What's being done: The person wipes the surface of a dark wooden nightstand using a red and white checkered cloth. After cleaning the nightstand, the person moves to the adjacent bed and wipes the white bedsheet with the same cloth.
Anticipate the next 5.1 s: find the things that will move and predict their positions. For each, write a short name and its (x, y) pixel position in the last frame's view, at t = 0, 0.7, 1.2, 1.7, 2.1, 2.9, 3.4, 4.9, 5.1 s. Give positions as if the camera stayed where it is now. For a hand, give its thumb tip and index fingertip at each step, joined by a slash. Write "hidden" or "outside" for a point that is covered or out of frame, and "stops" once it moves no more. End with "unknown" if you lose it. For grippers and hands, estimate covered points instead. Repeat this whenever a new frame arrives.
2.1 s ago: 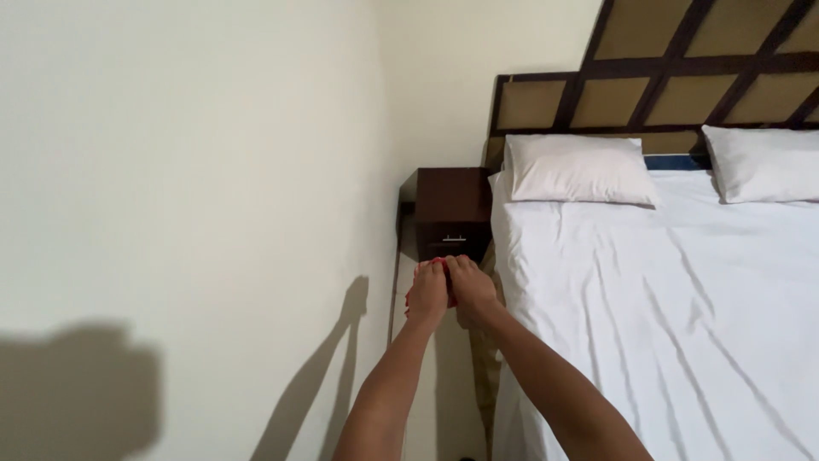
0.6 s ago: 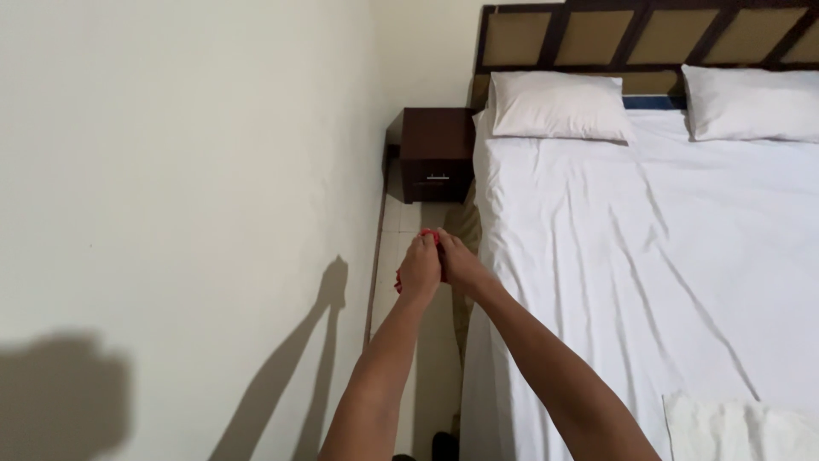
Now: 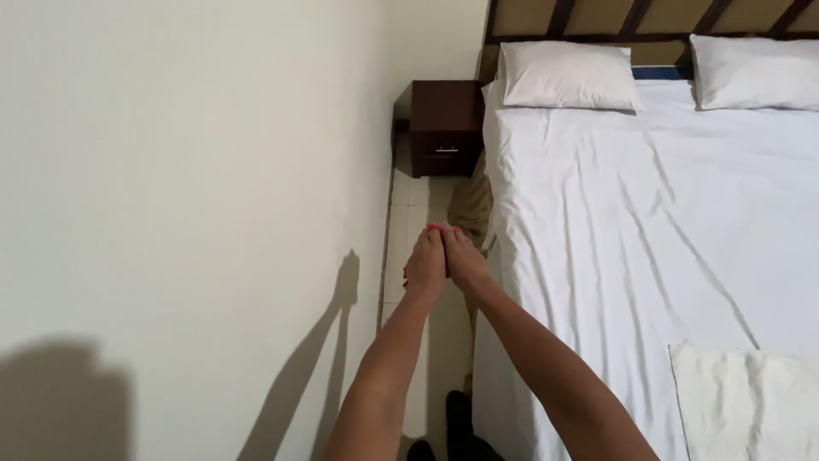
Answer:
red and white checkered cloth: (440, 241) (442, 255) (452, 293) (458, 323) (456, 375) (468, 431) outside outside outside
left hand: (438, 245)/(434, 235) (441, 261)/(437, 251) (452, 297)/(446, 287) (459, 330)/(445, 307) (453, 386)/(437, 349) (458, 417)/(448, 387) outside/(480, 456) outside outside
right hand: (443, 259)/(442, 223) (451, 281)/(447, 239) (458, 317)/(455, 273) (470, 341)/(461, 304) (463, 402)/(453, 363) (480, 454)/(467, 409) outside/(490, 456) outside outside

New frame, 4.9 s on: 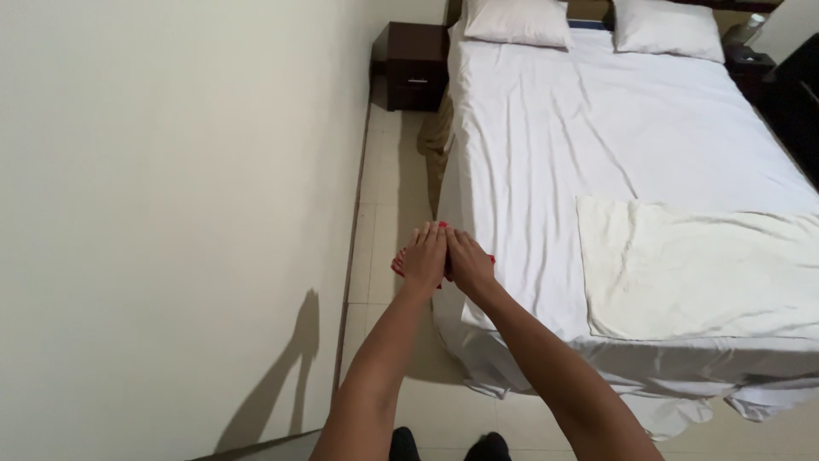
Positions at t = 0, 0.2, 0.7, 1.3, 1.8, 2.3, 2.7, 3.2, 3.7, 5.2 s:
red and white checkered cloth: (447, 255) (447, 254) (449, 257) (455, 260) (459, 270) (468, 265) (472, 266) (481, 267) (483, 269) (494, 273)
left hand: (443, 256)/(441, 227) (442, 249)/(441, 227) (444, 250)/(442, 230) (441, 265)/(448, 239) (446, 269)/(449, 249) (453, 269)/(453, 245) (461, 277)/(460, 245) (467, 269)/(469, 243) (469, 279)/(474, 247) (481, 280)/(482, 249)
right hand: (451, 270)/(449, 227) (452, 265)/(450, 228) (451, 264)/(453, 229) (457, 274)/(462, 238) (466, 284)/(467, 251) (473, 279)/(480, 248) (480, 279)/(483, 248) (489, 278)/(492, 250) (497, 282)/(493, 254) (512, 283)/(507, 256)

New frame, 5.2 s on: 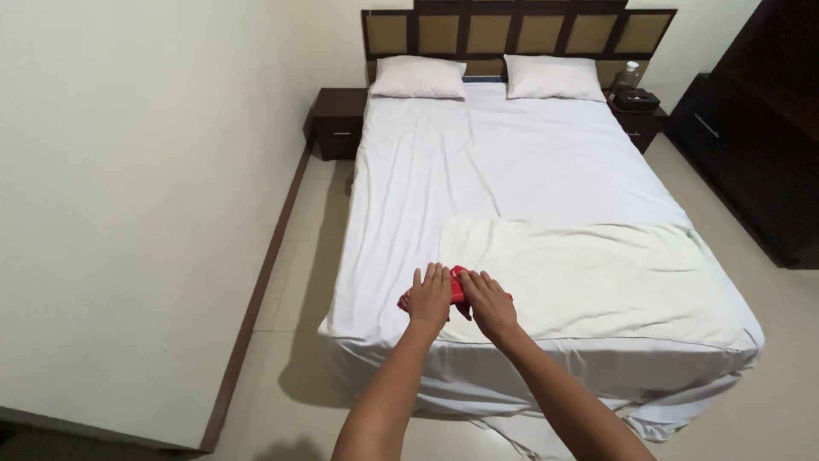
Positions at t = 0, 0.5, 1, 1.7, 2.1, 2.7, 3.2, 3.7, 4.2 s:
red and white checkered cloth: (456, 289) (459, 291) (464, 292) (464, 296) (466, 297) (473, 298) (482, 298) (489, 298) (488, 304)
left hand: (445, 298)/(444, 266) (447, 293)/(450, 272) (451, 294)/(455, 274) (452, 300)/(455, 278) (454, 299)/(458, 278) (461, 302)/(464, 279) (469, 300)/(472, 279) (476, 300)/(477, 279) (476, 304)/(477, 284)
right hand: (472, 298)/(465, 271) (475, 297)/(465, 273) (481, 301)/(470, 276) (479, 303)/(470, 277) (479, 304)/(470, 278) (488, 304)/(480, 279) (498, 303)/(489, 279) (505, 304)/(496, 280) (505, 310)/(497, 285)

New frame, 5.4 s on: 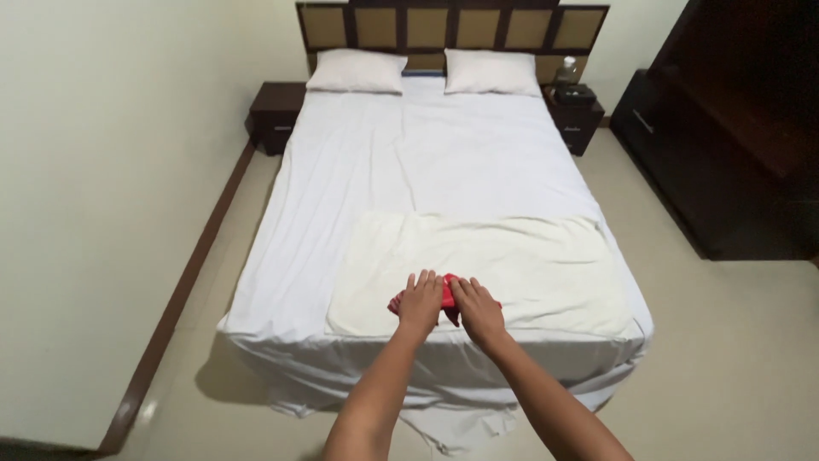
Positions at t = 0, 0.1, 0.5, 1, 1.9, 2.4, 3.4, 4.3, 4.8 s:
red and white checkered cloth: (447, 296) (449, 293) (453, 293) (456, 297) (466, 298) (475, 294) (477, 312) (499, 317) (548, 314)
left hand: (435, 299)/(437, 276) (437, 295)/(440, 274) (439, 297)/(444, 275) (445, 299)/(448, 277) (452, 299)/(456, 279) (462, 299)/(466, 275) (462, 319)/(466, 293) (484, 319)/(490, 300) (532, 318)/(537, 296)
right hand: (463, 302)/(455, 278) (465, 300)/(455, 276) (468, 302)/(460, 276) (476, 305)/(464, 279) (482, 308)/(474, 282) (497, 303)/(482, 278) (496, 320)/(483, 296) (520, 327)/(507, 300) (574, 324)/(557, 297)

